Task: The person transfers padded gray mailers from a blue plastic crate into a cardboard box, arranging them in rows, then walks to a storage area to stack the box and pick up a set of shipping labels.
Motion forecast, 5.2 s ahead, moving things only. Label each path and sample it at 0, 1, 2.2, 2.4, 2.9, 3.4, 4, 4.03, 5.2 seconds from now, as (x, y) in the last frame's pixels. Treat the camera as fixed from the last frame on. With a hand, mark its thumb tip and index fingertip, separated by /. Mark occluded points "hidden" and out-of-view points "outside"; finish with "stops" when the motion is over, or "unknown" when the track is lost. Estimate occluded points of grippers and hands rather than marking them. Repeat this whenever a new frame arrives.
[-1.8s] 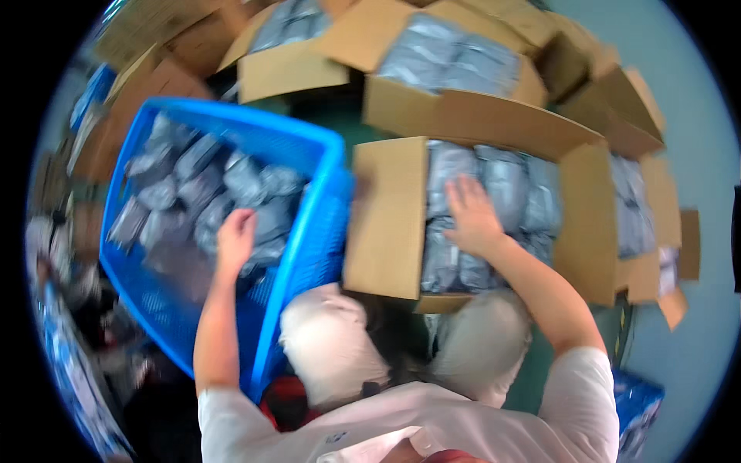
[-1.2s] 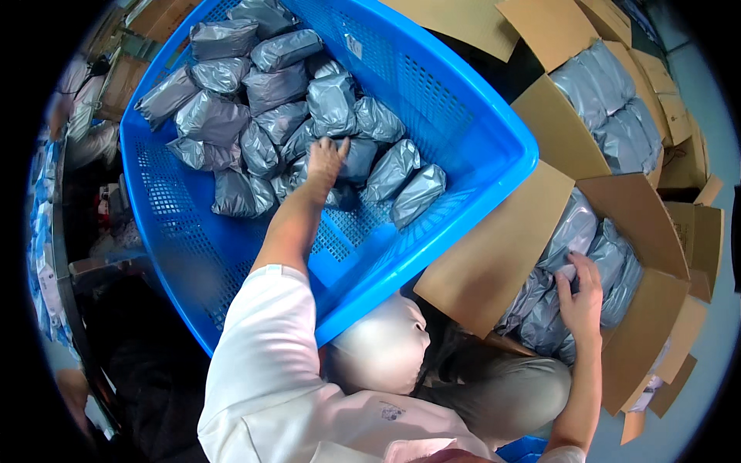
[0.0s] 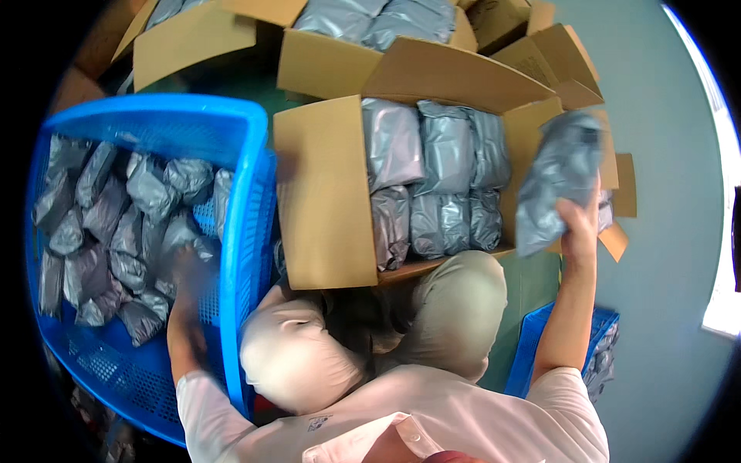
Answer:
gray padded mailer: (560, 179) (487, 205) (494, 211) stops
gray padded mailer: hidden (431, 217) (434, 216) (435, 220) (450, 221) stops
gray padded mailer: hidden hidden hidden hidden hidden (162, 298) (187, 261) (195, 272) (423, 224)
left hand: (192, 254)/(188, 248) (438, 215)/(394, 202) (406, 207)/(398, 204) (414, 192)/(416, 183) (405, 188)/(399, 170) (173, 273)/(167, 269) (169, 283)/(167, 282) (168, 282)/(166, 281) (427, 242)/(381, 195)
right hand: (564, 200)/(580, 159) (477, 215)/(508, 191) (456, 210)/(460, 197) (455, 222)/(459, 209) (454, 204)/(461, 191) (486, 213)/(500, 197) (481, 217)/(496, 199) (481, 217)/(496, 200) (472, 213)/(484, 195)

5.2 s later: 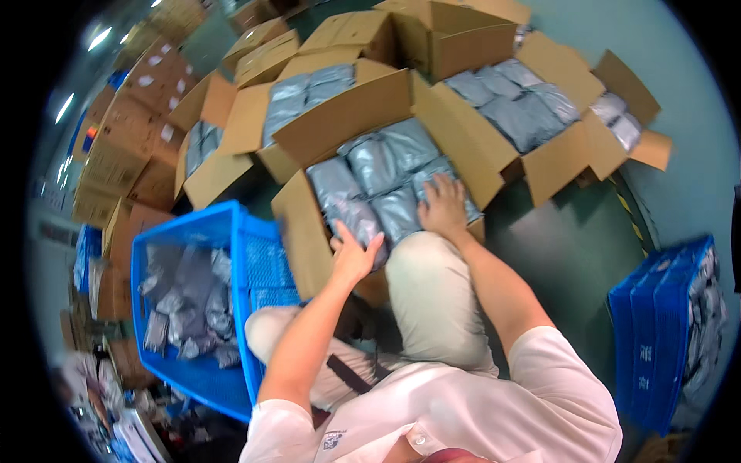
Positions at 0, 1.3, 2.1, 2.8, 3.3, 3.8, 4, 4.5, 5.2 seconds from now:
left hand: (381, 239)/(334, 220) (338, 243)/(322, 234) (354, 263)/(336, 247) (374, 399)/(376, 394) (339, 404)/(339, 402) (262, 348)/(265, 353) (278, 306)/(283, 312) (556, 243)/(542, 251) (498, 189)/(464, 206)
right hand: (426, 203)/(429, 183) (439, 169)/(440, 154) (450, 155)/(462, 151) (523, 160)/(526, 162) (483, 143)/(490, 150) (497, 212)/(502, 216) (584, 266)/(583, 268) (619, 243)/(619, 253) (501, 167)/(492, 182)

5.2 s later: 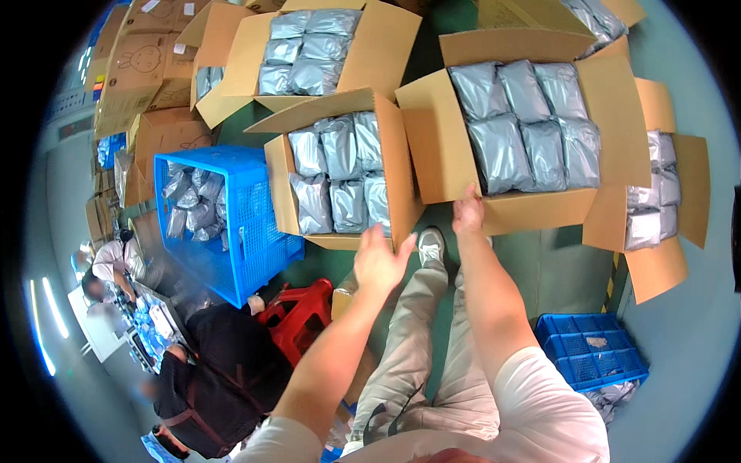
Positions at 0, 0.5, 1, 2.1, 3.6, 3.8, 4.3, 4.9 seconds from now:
open cardboard box of gray mailers: (342, 174) (334, 195) (339, 226) (306, 199) stops
left hand: (409, 242)/(379, 239) (370, 274)/(358, 284) (321, 329)/(317, 328) (331, 310)/(332, 306) outside outside (254, 18)/(257, 23) outside
right hand: (472, 183)/(464, 185) (495, 209)/(490, 210) (484, 252)/(481, 264) (554, 170)/(534, 184) outside outside outside unknown

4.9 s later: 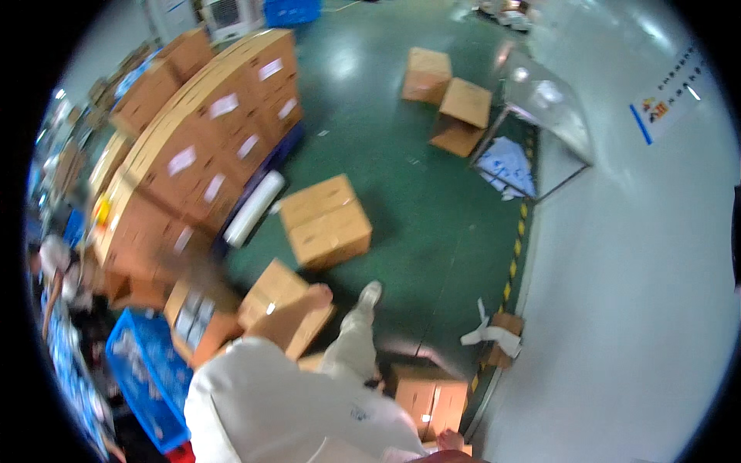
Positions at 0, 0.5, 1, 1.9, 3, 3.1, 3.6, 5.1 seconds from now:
empty open cardboard box: (185, 54) (185, 54) (185, 54) (185, 54) (185, 54) (214, 94) (221, 94) (191, 77)
empty open cardboard box: (146, 98) (146, 98) (146, 98) (146, 98) (146, 98) (166, 126) (169, 127) (170, 158)
left hand: (363, 303)/(359, 305) (396, 280)/(392, 280) (400, 167)/(395, 173) (379, 122)/(379, 127) (221, 52)/(214, 55) (201, 66)/(190, 67) (204, 68)/(203, 70) (195, 74)/(194, 77)
right hand: (459, 433)/(456, 434) (497, 318)/(494, 320) (514, 250)/(511, 251) (463, 109)/(466, 112) (339, 43)/(341, 43) (340, 42)/(343, 42) (321, 45)/(323, 46) (219, 67)/(221, 69)

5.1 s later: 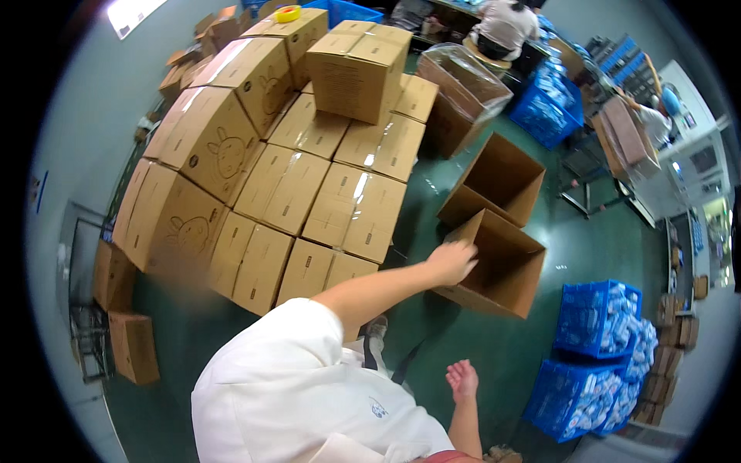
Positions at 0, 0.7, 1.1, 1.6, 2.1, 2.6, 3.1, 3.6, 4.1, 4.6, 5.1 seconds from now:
empty open cardboard box: (492, 264) (484, 239) (484, 239) (484, 239) hidden hidden hidden hidden hidden hidden hidden
sealed carton with rabbit print: (358, 69) (358, 69) (358, 69) (361, 63) (355, 72) (356, 85) (362, 87) (389, 83) (409, 108) (418, 96) (385, 111)
left hand: (473, 267)/(471, 257) (352, 276)/(349, 278) (403, 219)/(398, 225) (394, 187)/(389, 196) (376, 70)/(357, 87) (340, 71)/(333, 87) (332, 59)/(325, 77) (371, 76)/(361, 88) (338, 121)/(345, 121) (359, 116)/(370, 124) (324, 150)/(337, 158)
right hand: (469, 362)/(462, 364) (442, 177)/(446, 181) (402, 53)/(414, 45) (391, 48)/(402, 36) (392, 37)/(396, 39) (425, 55)/(419, 57) (383, 26)/(380, 33) (408, 42)/(403, 35) (465, 75)/(459, 77) (460, 47)/(450, 48) (427, 42)/(415, 45)

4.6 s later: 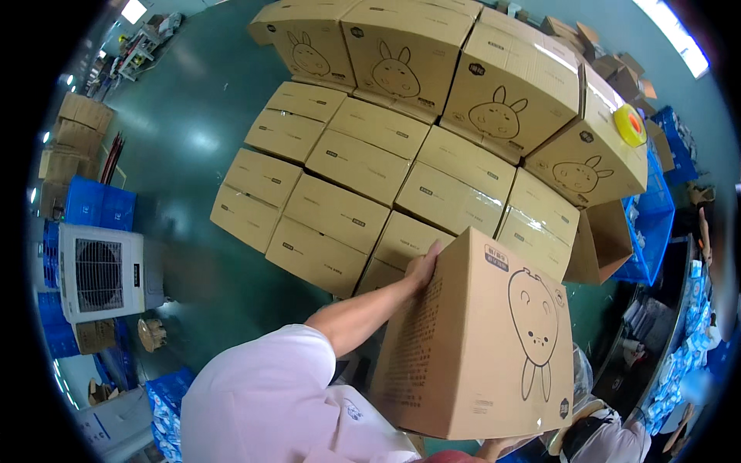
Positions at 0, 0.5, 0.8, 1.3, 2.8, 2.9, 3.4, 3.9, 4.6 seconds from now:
sealed carton with rabbit print: (477, 336) (429, 283) (346, 170) (266, 71) (314, 94) (312, 99) (284, 116) (262, 118) (267, 72)
left hand: (439, 242)/(439, 259) (353, 186)/(367, 208) (279, 101)/(297, 119) (228, 93)/(219, 85) (203, 135)/(207, 142) (219, 125)/(223, 133) (267, 129)/(275, 143) (269, 121)/(276, 141) (271, 83)/(277, 95)
right hand: (528, 425)/(539, 403) (527, 377)/(539, 349) (457, 255)/(463, 237) (289, 82)/(311, 106) (341, 116)/(353, 119) (336, 117)/(350, 120) (305, 130)/(321, 136) (265, 132)/(282, 142) (310, 46)/(316, 66)

